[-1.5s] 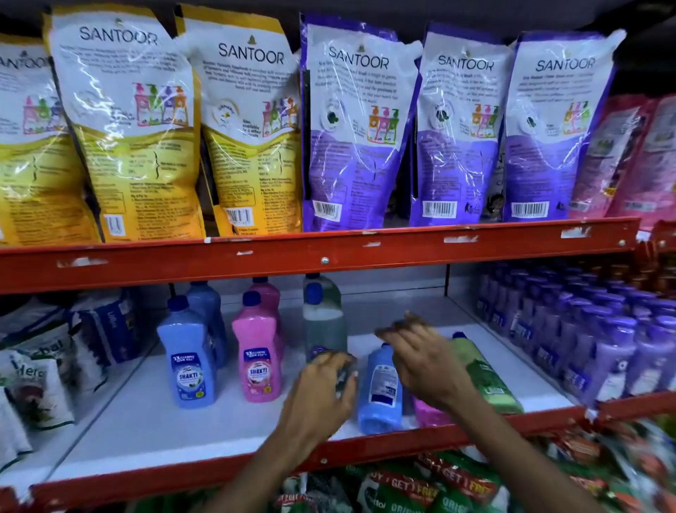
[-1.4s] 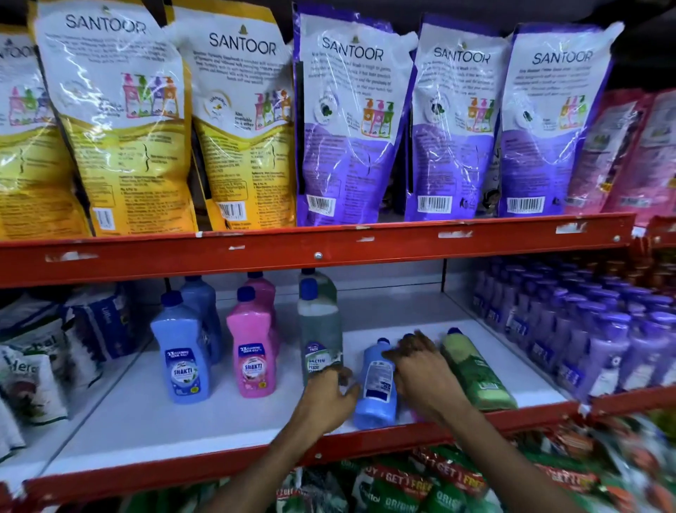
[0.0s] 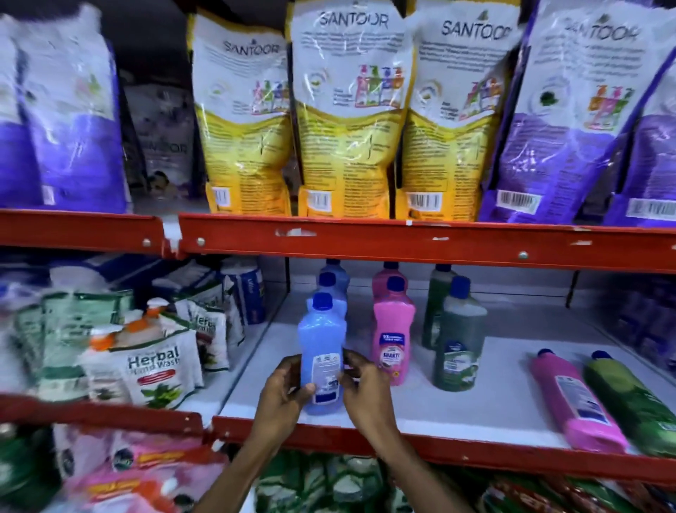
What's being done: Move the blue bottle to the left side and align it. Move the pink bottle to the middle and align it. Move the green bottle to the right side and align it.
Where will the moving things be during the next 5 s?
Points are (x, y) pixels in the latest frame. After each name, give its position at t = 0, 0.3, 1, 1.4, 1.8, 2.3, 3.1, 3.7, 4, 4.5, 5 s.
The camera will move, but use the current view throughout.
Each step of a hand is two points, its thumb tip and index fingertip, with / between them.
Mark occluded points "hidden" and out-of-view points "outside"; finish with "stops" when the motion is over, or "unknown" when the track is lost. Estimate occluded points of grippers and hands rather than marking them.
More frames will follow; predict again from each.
pink Shakti cleaner bottle: (576, 402) (576, 402) (576, 402) (576, 402) (576, 402) (587, 395) (401, 362) (399, 364) (396, 369) stops
left hand: (321, 381)/(313, 362) (300, 388)/(303, 385) (317, 399)/(302, 367) (419, 401)/(406, 344) (550, 407)/(530, 385) (585, 405)/(573, 407) (385, 398)/(390, 370) (415, 396)/(376, 369) (410, 407)/(377, 377) (557, 411)/(532, 356) (648, 416)/(630, 426)
right hand: (344, 378)/(333, 351) (343, 391)/(335, 367) (341, 392)/(333, 363) (446, 385)/(451, 335) (605, 426)/(602, 400) (617, 427)/(600, 423) (421, 391)/(410, 362) (415, 401)/(408, 367) (417, 407)/(409, 370) (591, 404)/(603, 360) (669, 415)/outside

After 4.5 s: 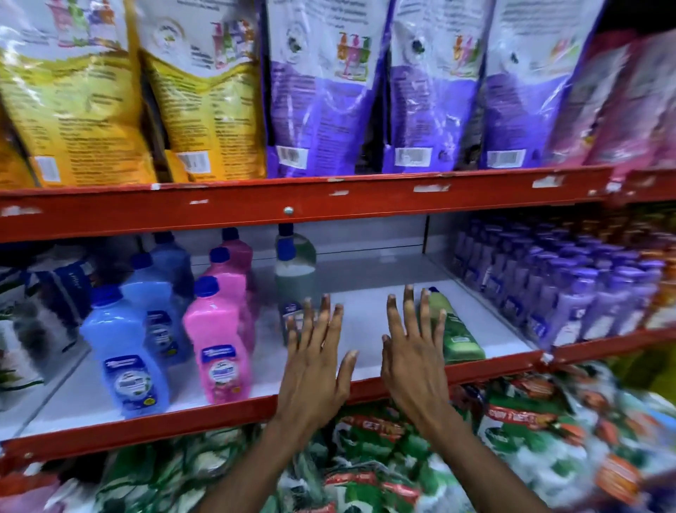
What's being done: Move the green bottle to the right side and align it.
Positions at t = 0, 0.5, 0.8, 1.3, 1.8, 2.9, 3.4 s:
green cleaner bottle with blue cap: (453, 329) (443, 326) (415, 310) (320, 317) (310, 326) (306, 323) (296, 332)
left hand: (354, 349)/(338, 303) (445, 334)/(437, 345) (406, 337)/(402, 314) (301, 358)/(305, 330) (317, 348)/(285, 320) (259, 378)/(193, 348) (221, 389)/(165, 363)
right hand: (388, 336)/(397, 296) (460, 330)/(467, 342) (426, 334)/(432, 316) (342, 340)/(340, 312) (330, 351)/(325, 324) (276, 368)/(325, 323) (270, 370)/(322, 330)

